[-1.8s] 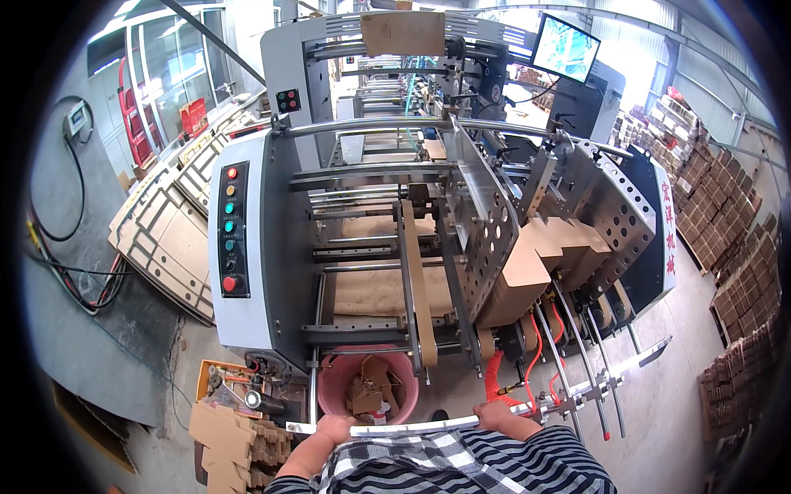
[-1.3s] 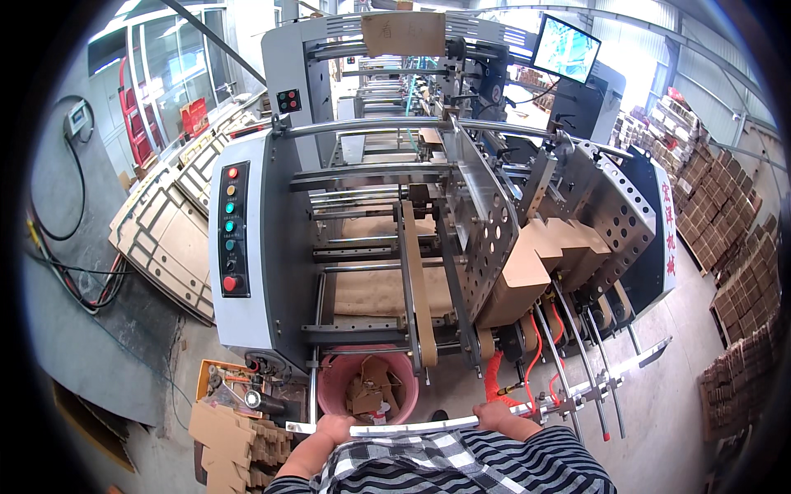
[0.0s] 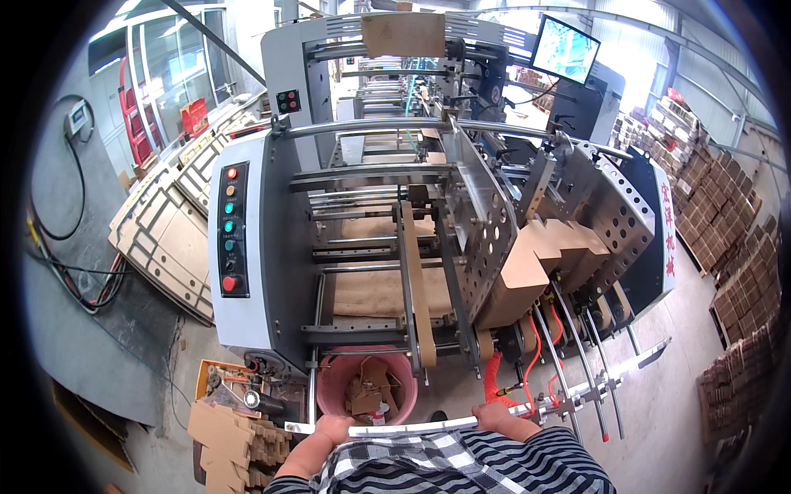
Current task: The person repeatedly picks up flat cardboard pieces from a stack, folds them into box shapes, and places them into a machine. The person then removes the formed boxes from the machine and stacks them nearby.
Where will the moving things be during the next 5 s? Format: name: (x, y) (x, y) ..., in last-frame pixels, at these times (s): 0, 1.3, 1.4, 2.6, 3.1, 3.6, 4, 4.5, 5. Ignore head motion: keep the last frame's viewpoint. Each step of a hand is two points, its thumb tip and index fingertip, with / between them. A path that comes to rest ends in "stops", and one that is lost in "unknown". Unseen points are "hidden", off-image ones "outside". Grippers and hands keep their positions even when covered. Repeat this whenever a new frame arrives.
right hand: (474, 428)/(478, 416) (475, 429)/(478, 415) (476, 429)/(479, 415) (475, 427)/(477, 416) (467, 428)/(465, 420) (454, 422)/(452, 412) (489, 336)/(493, 335) (524, 308)/(527, 309) (534, 300)/(535, 296)

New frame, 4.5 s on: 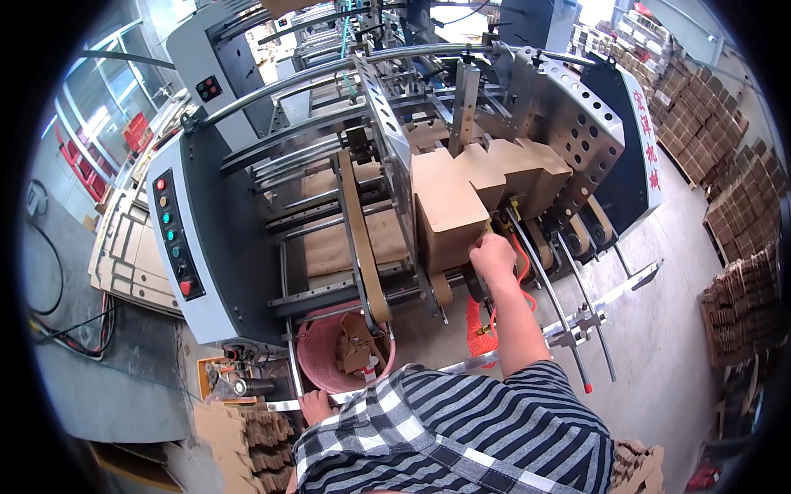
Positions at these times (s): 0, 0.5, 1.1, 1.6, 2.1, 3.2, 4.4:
right hand: (474, 245)/(480, 245) (485, 234)/(486, 230) (486, 232)/(488, 230) (482, 250)/(486, 246) (483, 236)/(484, 236) (482, 238)/(485, 240) (473, 249)/(479, 251)

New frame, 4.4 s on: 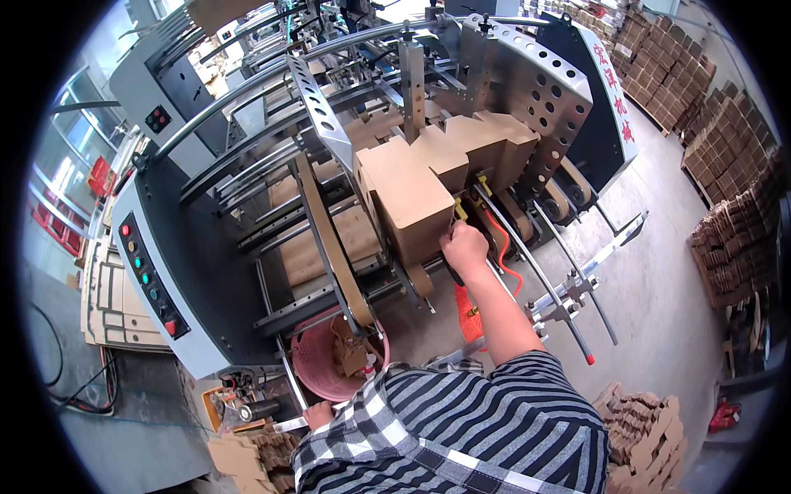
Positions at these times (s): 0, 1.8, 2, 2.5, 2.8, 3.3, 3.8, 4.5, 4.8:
right hand: (447, 234)/(453, 235) (452, 230)/(456, 229) (451, 225)/(453, 223) (452, 230)/(453, 229) (451, 223)/(453, 222) (446, 238)/(447, 239) (451, 218)/(455, 220) (448, 227)/(453, 228) (434, 227)/(431, 232)

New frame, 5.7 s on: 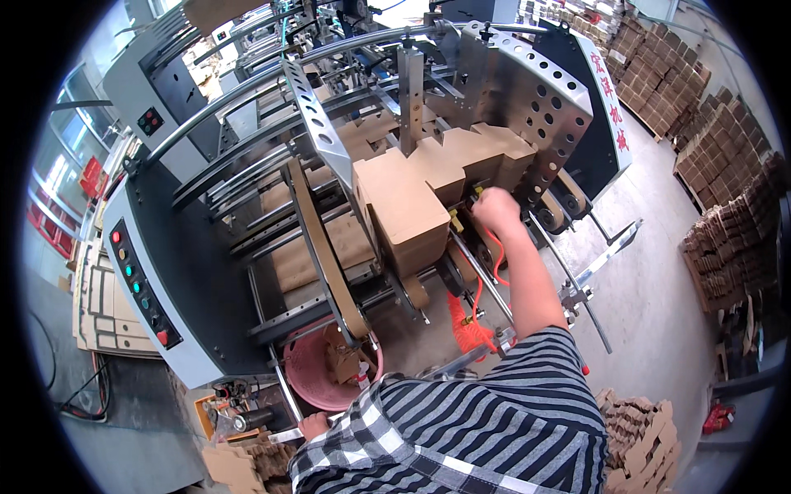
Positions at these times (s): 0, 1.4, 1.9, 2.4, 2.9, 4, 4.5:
stack of flat brown die-cut cardboard blanks: (234, 468) (234, 468) (234, 468) (234, 468) (234, 468) (234, 468) outside
left hand: (328, 420)/(325, 417) (332, 422)/(327, 421) (333, 422)/(327, 419) (330, 418)/(326, 416) (336, 415)/(330, 411) outside outside
right hand: (480, 203)/(484, 205) (470, 223)/(471, 218) (422, 301)/(423, 297) (429, 255)/(434, 255) (397, 357)/(398, 347) (318, 431)/(312, 426) (248, 485)/(242, 480)

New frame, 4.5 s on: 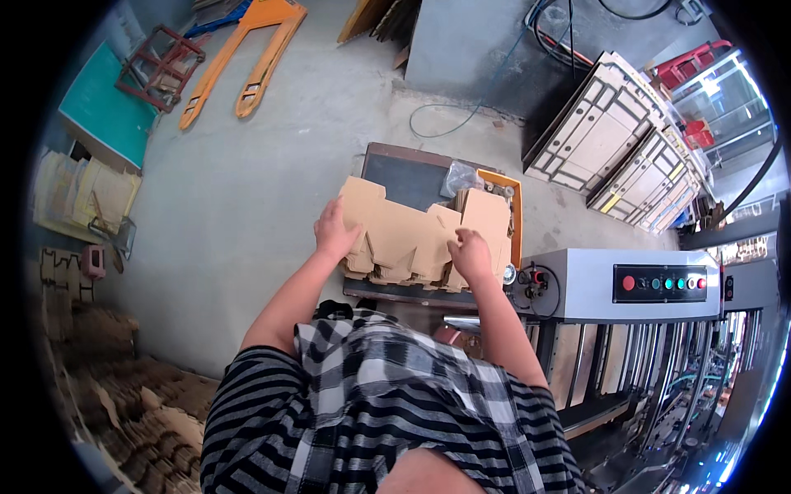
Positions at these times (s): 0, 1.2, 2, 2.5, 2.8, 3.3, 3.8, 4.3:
stack of flat brown die-cut cardboard blanks: (418, 235) (420, 240) (423, 243) (427, 244) (432, 248) stops
left hand: (357, 225)/(339, 197) (340, 224)/(325, 204) (360, 216)/(353, 214) (357, 217)/(342, 202) (349, 221)/(332, 201) (349, 255)/(334, 198) (350, 262)/(330, 198) (355, 259)/(349, 198)
right hand: (451, 245)/(457, 235) (517, 301)/(519, 302) (495, 241)/(489, 248) (503, 252)/(501, 247) (509, 266)/(508, 255) (505, 279)/(508, 262) (506, 286)/(506, 266) (502, 278)/(504, 261)

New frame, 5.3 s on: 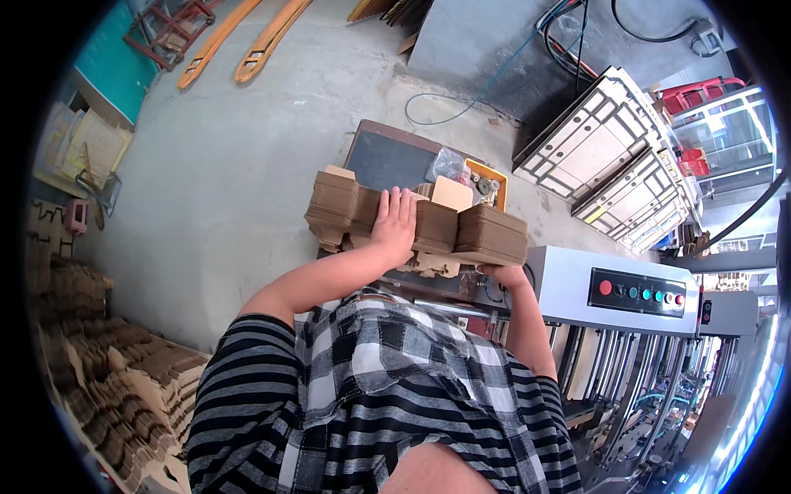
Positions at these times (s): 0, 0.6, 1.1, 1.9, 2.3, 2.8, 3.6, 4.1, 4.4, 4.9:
left hand: (409, 246)/(411, 195) (403, 238)/(412, 191) (408, 245)/(407, 193) (401, 239)/(402, 191) (399, 240)/(401, 193) (407, 241)/(406, 193) (406, 239)/(407, 194) (403, 238)/(404, 194) (433, 258)/(441, 193) (451, 256)/(453, 198)
right hand: (480, 270)/(482, 252) (476, 265)/(481, 246) (471, 272)/(475, 252) (471, 269)/(473, 249) (511, 236)/(514, 222) (487, 219)/(486, 217) (485, 222)/(495, 206) (482, 272)/(504, 233) (478, 269)/(499, 230) (471, 265)/(497, 223)

